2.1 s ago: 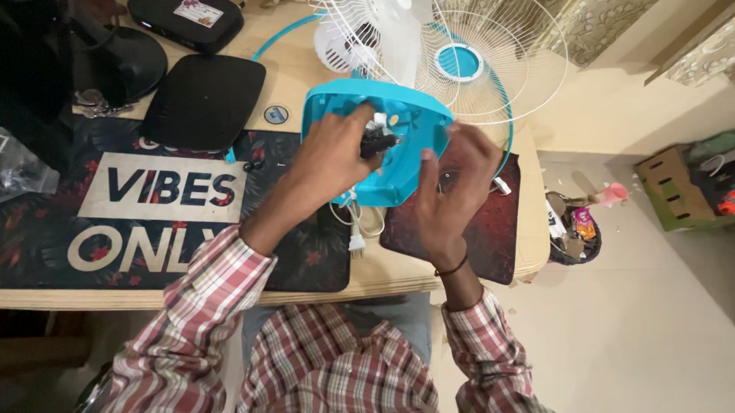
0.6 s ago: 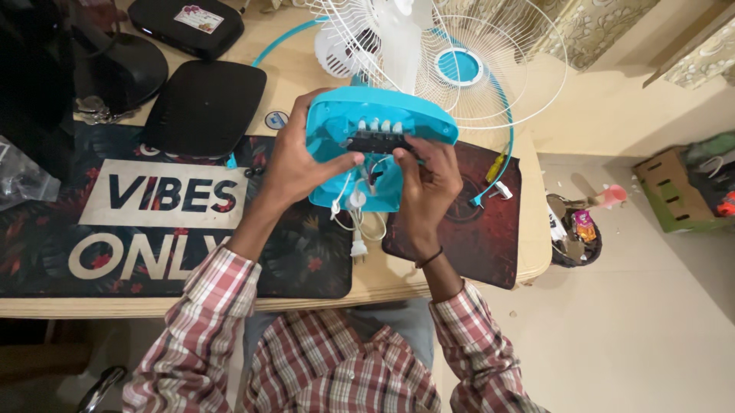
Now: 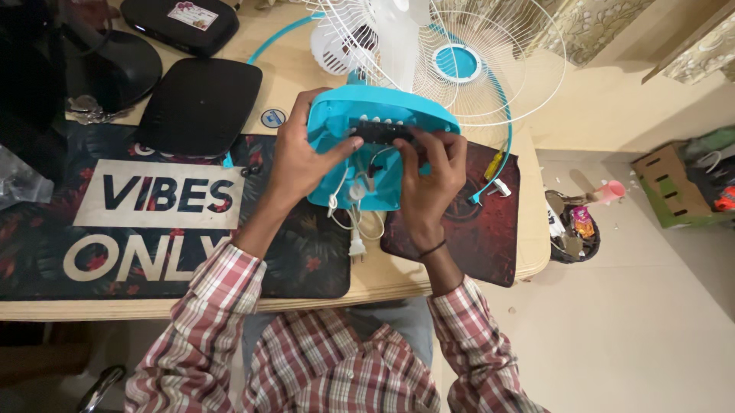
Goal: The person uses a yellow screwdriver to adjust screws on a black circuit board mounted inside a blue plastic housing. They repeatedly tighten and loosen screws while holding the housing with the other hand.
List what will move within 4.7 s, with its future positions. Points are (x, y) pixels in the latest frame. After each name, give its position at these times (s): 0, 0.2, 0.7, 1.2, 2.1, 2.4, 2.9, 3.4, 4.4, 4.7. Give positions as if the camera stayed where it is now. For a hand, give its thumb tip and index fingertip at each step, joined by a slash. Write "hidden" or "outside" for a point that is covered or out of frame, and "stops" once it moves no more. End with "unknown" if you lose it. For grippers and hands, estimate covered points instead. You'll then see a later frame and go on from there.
table fan with blue plastic base housing: (380, 146) (382, 145) (380, 133) (380, 123) (384, 116) (387, 117) (384, 107) (380, 111) (370, 92) (371, 87)
black switch circuit board: (381, 132) (384, 132) (387, 117) (389, 100) (393, 91) (395, 93) (395, 72) (390, 80) (379, 57) (383, 52)
left hand: (360, 141)/(334, 95) (361, 139)/(337, 93) (363, 124)/(338, 66) (357, 102)/(333, 49) (364, 105)/(339, 49) (367, 103)/(342, 51) (369, 92)/(353, 50) (361, 92)/(341, 52) (357, 66)/(340, 21) (361, 62)/(344, 20)
right hand: (399, 142)/(413, 131) (402, 139)/(421, 139) (412, 134)/(423, 128) (414, 116)/(433, 104) (425, 104)/(433, 102) (425, 106)/(435, 91) (431, 89)/(437, 67) (425, 94)/(431, 74) (505, 201)/(507, 193) (464, 189)/(468, 183)

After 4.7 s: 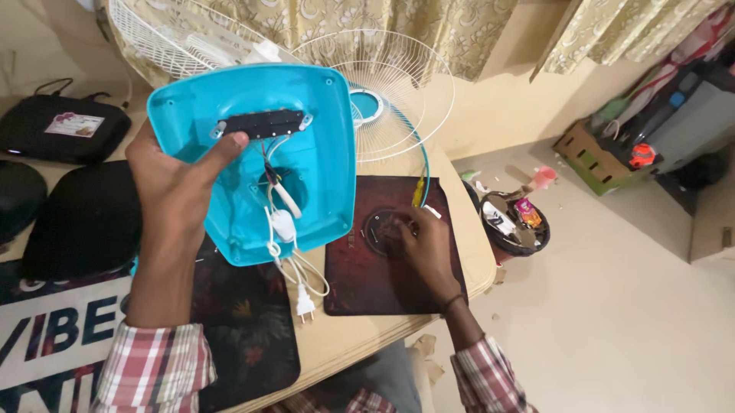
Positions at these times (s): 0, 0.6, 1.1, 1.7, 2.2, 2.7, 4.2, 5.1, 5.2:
table fan with blue plastic base housing: (262, 158) (266, 165) (259, 166) (262, 169) (266, 170) (269, 170) (279, 174) (268, 173) (272, 175)
black switch circuit board: (263, 124) (267, 131) (256, 132) (259, 135) (265, 136) (268, 137) stops
small metal screw: hidden hidden hidden (401, 145) (315, 133) (307, 134) hidden (310, 134) (314, 136)
left hand: (243, 138)/(214, 105) (245, 145)/(217, 112) (236, 146)/(206, 110) (238, 149)/(214, 115) (244, 149)/(214, 113) (247, 149)/(220, 116) (258, 156)/(234, 125) (248, 153)/(222, 119) (251, 155)/(223, 118)
right hand: (400, 224)/(402, 217) (382, 216)/(380, 208) (355, 215)/(348, 212) (400, 154)/(407, 149) (319, 139)/(329, 130) (316, 141)/(311, 133) (308, 140)/(328, 153) (388, 179)/(392, 173) (362, 174)/(362, 157)

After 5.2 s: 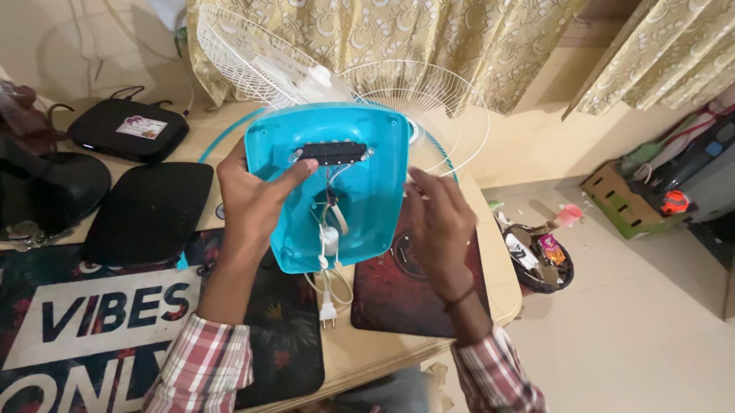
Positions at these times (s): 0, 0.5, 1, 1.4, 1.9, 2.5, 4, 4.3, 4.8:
black switch circuit board: (333, 153) (334, 155) (333, 152) (323, 141) (327, 148) (320, 147) (323, 149) (327, 151) (331, 153)
yellow screwdriver: (450, 214) (450, 214) (450, 214) (450, 214) (454, 214) (423, 213) (415, 176) (408, 175) (402, 184)
small metal screw: (371, 151) (370, 152) (369, 152) (362, 139) (366, 145) (358, 145) (362, 148) stops
right hand: (410, 189)/(413, 173) (366, 157)/(373, 153) (403, 160)/(411, 150) (458, 224)/(462, 220) (440, 214)/(454, 204) (428, 226)/(431, 219) (432, 199)/(438, 180) (429, 203)/(426, 189) (416, 203)/(423, 199)

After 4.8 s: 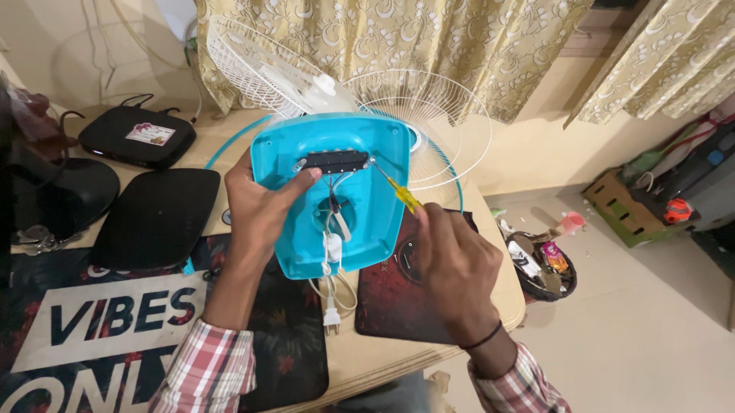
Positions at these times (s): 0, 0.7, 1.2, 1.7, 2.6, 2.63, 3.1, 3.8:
yellow screwdriver: (404, 195) (423, 188) (416, 189) (407, 193) (428, 192) (425, 192) (416, 192) (413, 193)
right hand: (419, 211)/(426, 208) (446, 209)/(452, 196) (440, 209)/(440, 199) (431, 229)/(425, 205) (451, 212)/(459, 191) (450, 213)/(456, 192) (439, 215)/(441, 196) (434, 216)/(435, 194)

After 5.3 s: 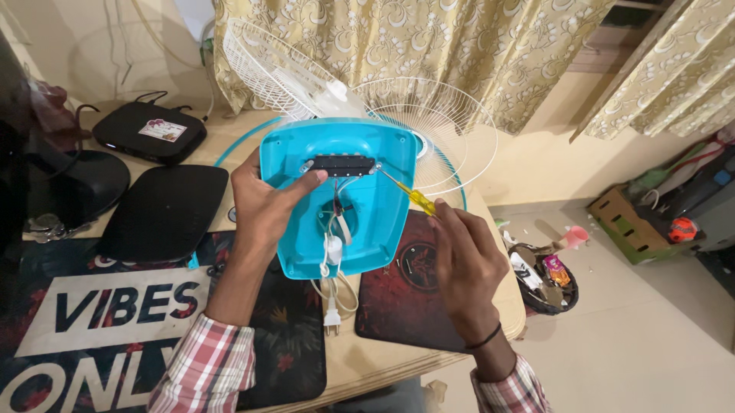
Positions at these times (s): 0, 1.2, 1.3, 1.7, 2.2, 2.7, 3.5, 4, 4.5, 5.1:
right hand: (435, 221)/(440, 202) (446, 217)/(452, 194) (440, 218)/(447, 198) (438, 222)/(439, 198) (433, 230)/(427, 206) (435, 227)/(434, 202) (430, 211)/(431, 207) (437, 217)/(443, 195) (428, 218)/(431, 193) (429, 216)/(431, 194)

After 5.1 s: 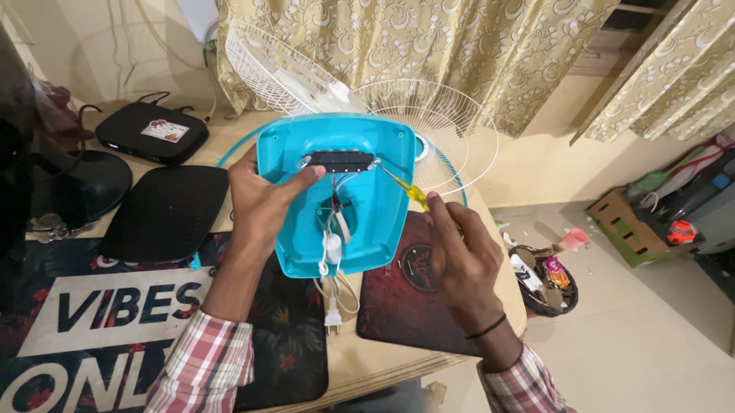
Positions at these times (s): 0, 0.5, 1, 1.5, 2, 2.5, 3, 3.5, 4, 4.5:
table fan with blue plastic base housing: (338, 192) (347, 193) (342, 192) (341, 193) (342, 193) (345, 195) (343, 192) (341, 190) (340, 190) (352, 197)
black switch circuit board: (341, 161) (352, 164) (347, 161) (346, 163) (348, 165) (350, 165) (349, 162) (345, 160) (345, 161) (358, 168)
left hand: (322, 171)/(307, 142) (332, 175)/(317, 147) (327, 172)/(311, 142) (327, 173)/(313, 143) (328, 173)/(314, 142) (332, 174)/(317, 146) (330, 172)/(314, 145) (324, 170)/(310, 142) (324, 170)/(310, 142) (338, 177)/(324, 150)
right hand: (430, 215)/(432, 192) (429, 203)/(430, 209) (445, 209)/(442, 194) (438, 218)/(436, 193) (437, 218)/(438, 194) (426, 206)/(429, 217) (448, 206)/(430, 203) (433, 219)/(436, 195) (430, 219)/(430, 194) (427, 213)/(428, 206)

